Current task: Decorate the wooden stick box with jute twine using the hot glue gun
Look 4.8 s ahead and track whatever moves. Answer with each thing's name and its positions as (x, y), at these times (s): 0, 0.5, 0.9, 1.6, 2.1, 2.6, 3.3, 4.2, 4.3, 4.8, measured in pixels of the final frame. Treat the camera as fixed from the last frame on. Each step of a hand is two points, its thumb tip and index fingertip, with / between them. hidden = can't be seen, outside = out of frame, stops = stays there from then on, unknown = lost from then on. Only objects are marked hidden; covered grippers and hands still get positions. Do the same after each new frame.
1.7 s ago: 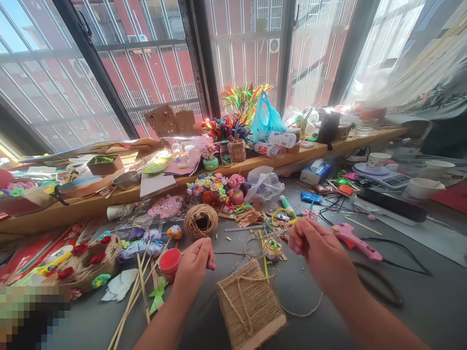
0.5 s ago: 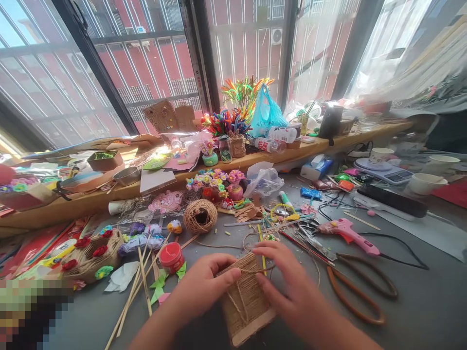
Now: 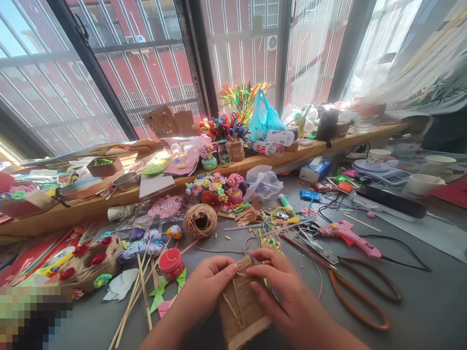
loose jute twine strand: (244, 274) (237, 276) (235, 273) (238, 269) (239, 269) (235, 271) (236, 271) (229, 277) stops
left hand: (245, 268)/(241, 281) (238, 254)/(238, 277) (218, 241)/(219, 249) (225, 245)/(230, 254) (245, 264)/(241, 270) (240, 257)/(238, 270) (237, 271)/(231, 273) unknown
right hand: (257, 286)/(244, 278) (258, 283)/(247, 284) (257, 283)/(243, 278) (256, 278)/(240, 275) (255, 281)/(238, 276) (253, 284)/(239, 282) (255, 283)/(239, 281) (258, 291)/(234, 286) stops

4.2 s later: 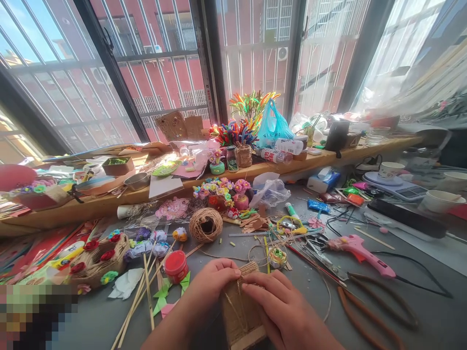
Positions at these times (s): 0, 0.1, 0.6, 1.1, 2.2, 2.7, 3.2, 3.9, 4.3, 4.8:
twine-wrapped wooden stick box: (243, 309) (243, 309) (243, 309) (244, 304) (251, 313) (251, 313) (251, 313) (249, 308) (251, 305) (250, 302)
pink hot glue gun: (360, 253) (360, 253) (360, 253) (360, 253) (360, 253) (359, 249) (386, 267) (298, 303) (299, 298) (295, 297)
loose jute twine strand: (240, 282) (240, 282) (239, 280) (242, 274) (251, 287) (258, 290) (251, 283) stops
right hand: (265, 300)/(241, 293) (264, 301)/(240, 293) (263, 297)/(242, 295) (265, 294)/(247, 290) (347, 258)/(342, 246) (362, 252)/(362, 250) (378, 254)/(364, 264) (292, 312)/(270, 301) (296, 306)/(278, 301) (292, 304)/(275, 294)

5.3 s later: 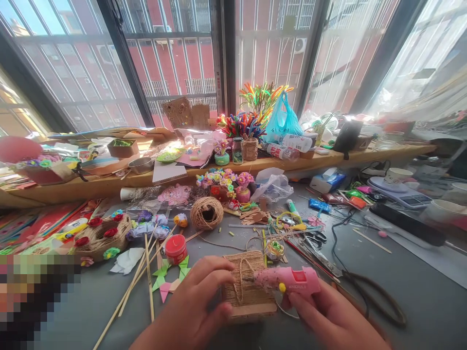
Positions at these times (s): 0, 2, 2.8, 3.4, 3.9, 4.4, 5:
twine-wrapped wooden stick box: (248, 286) (249, 289) (250, 285) (251, 297) (251, 293) (254, 298) (253, 301)
pink hot glue gun: (293, 282) (292, 284) hidden hidden (324, 273) (322, 269) (328, 266)
loose jute twine strand: (249, 266) (251, 267) (252, 264) (253, 274) (261, 278) (261, 278) (264, 283)
left hand: (235, 306)/(236, 283) (236, 267)/(244, 258) (235, 258)/(245, 255) (240, 278)/(246, 258) (240, 306)/(245, 260) (246, 300)/(249, 270) (220, 241)/(216, 249)

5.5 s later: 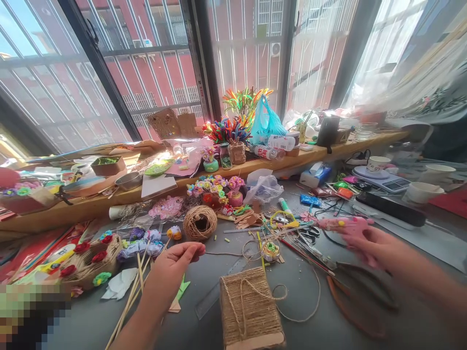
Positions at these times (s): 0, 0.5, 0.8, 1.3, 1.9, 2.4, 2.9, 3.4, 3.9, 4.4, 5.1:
twine-wrapped wooden stick box: (250, 310) (250, 310) (250, 309) (249, 299) (249, 293) (247, 295) (249, 297) (249, 295) (246, 291) (249, 284) (247, 284)
pink hot glue gun: (353, 231) (355, 243) (358, 253) stops
loose jute twine strand: (258, 291) (260, 292) (260, 292) (252, 294) (254, 296) (251, 293) (262, 286) (263, 283) (263, 278) (267, 282) (250, 268)
left hand: (200, 244)/(202, 247) (185, 277)/(183, 254) outside/(236, 269) outside/(249, 277) (235, 333)/(253, 288) (236, 328)/(256, 323) (244, 325)/(252, 323) (238, 315)/(252, 317) (229, 296)/(232, 258) (245, 322)/(235, 252) (245, 324)/(238, 255)

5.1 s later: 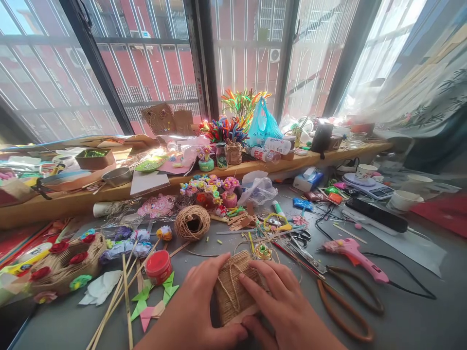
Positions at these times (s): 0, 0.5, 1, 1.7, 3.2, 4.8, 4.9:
pink hot glue gun: (355, 257) (355, 257) (348, 251) (275, 251) (268, 253) hidden (342, 252)
loose jute twine strand: (242, 272) (259, 285) (261, 282) (255, 281) (253, 280) (258, 283) (259, 284)
left hand: (236, 331)/(232, 258) (232, 263)/(241, 266) (236, 266)/(242, 270) (238, 265)/(239, 270) stops
right hand: (249, 314)/(240, 280) (323, 248)/(318, 234) (359, 260)/(358, 254) (282, 263)/(284, 263) (276, 265)/(279, 266) unknown

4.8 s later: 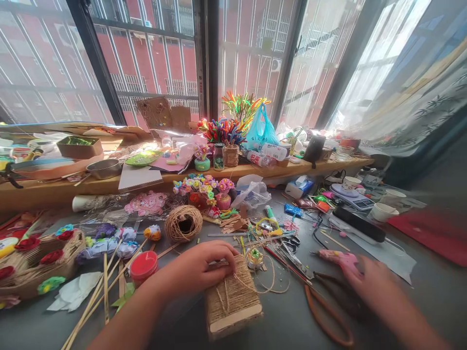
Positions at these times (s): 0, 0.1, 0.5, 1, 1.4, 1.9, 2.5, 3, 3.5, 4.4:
pink hot glue gun: hidden (333, 259) (349, 269) stops
loose jute twine strand: (251, 289) (252, 290) (241, 278) (236, 283) (237, 285) (237, 282) (235, 279) (238, 289) (238, 292) (241, 290)
left hand: (231, 271)/(234, 279) (231, 271)/(234, 278) (231, 271)/(235, 276) (230, 255)/(234, 260) (234, 270)/(238, 271) (236, 266)/(231, 276) (231, 273)/(234, 274) (231, 271)/(231, 272) (231, 271)/(233, 273) (237, 327)/(249, 319)

